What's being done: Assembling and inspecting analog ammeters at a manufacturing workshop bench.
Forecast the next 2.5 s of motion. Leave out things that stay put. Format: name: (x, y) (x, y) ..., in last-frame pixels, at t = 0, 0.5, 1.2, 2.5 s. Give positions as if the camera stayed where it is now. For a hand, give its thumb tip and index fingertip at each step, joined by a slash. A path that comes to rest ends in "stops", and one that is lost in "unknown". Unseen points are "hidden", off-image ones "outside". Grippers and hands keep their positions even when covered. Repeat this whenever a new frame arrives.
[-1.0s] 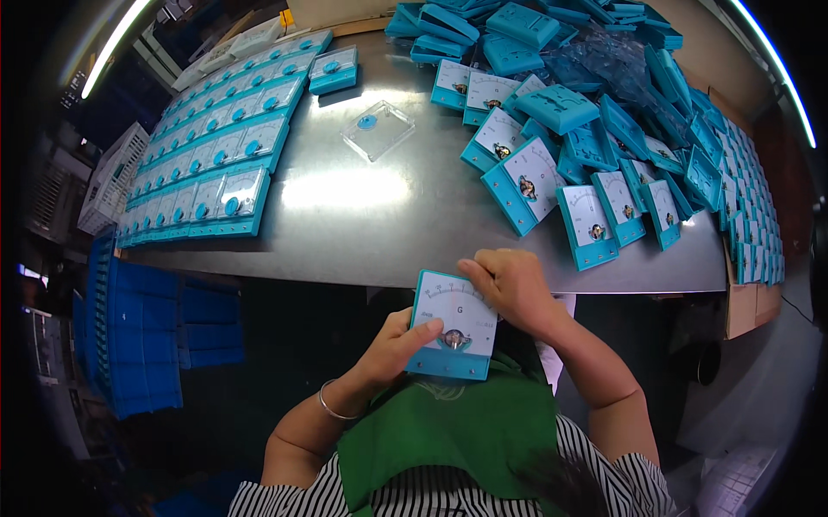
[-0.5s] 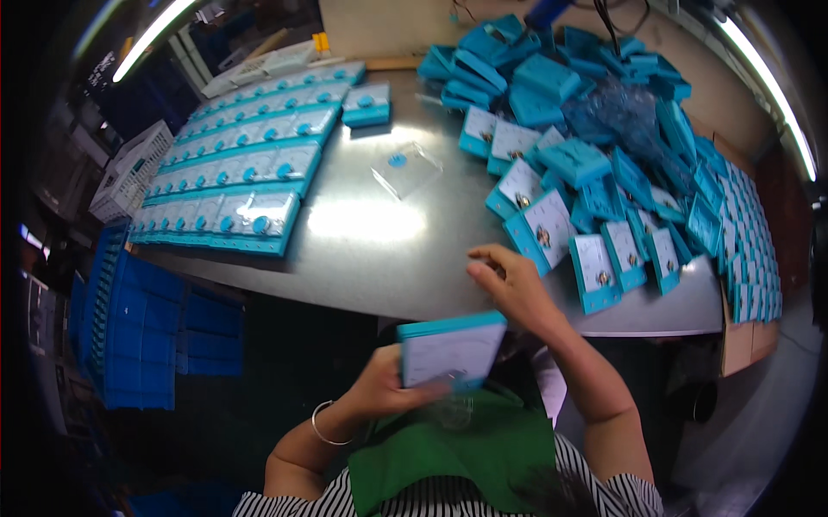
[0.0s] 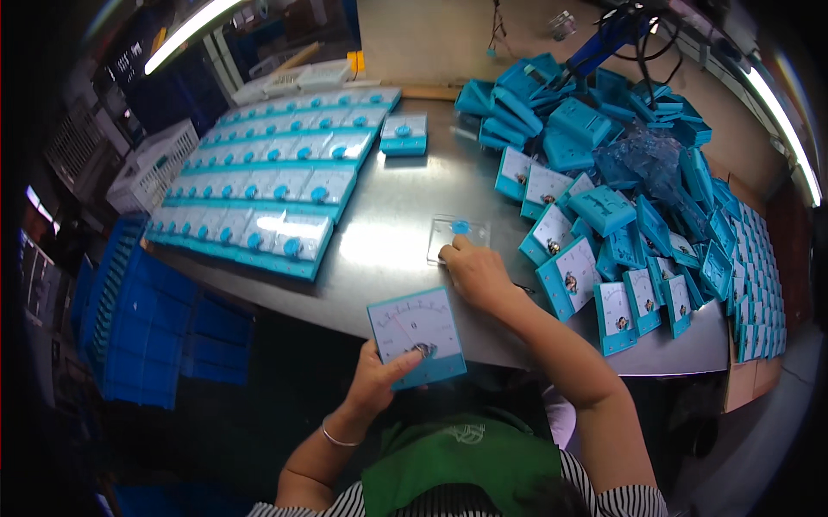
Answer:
teal analog meter with white dial: (417, 337) (427, 354) (417, 353) (474, 367)
clear plastic meter cover with blue knob: (459, 239) (487, 315) (480, 314) (473, 351)
left hand: (419, 352)/(424, 336) (427, 372)/(429, 352) (418, 370)/(419, 349) (442, 353)/(470, 348)
right hand: (456, 262)/(448, 248) (481, 277)/(475, 265) (492, 345)/(482, 305) (490, 386)/(476, 344)

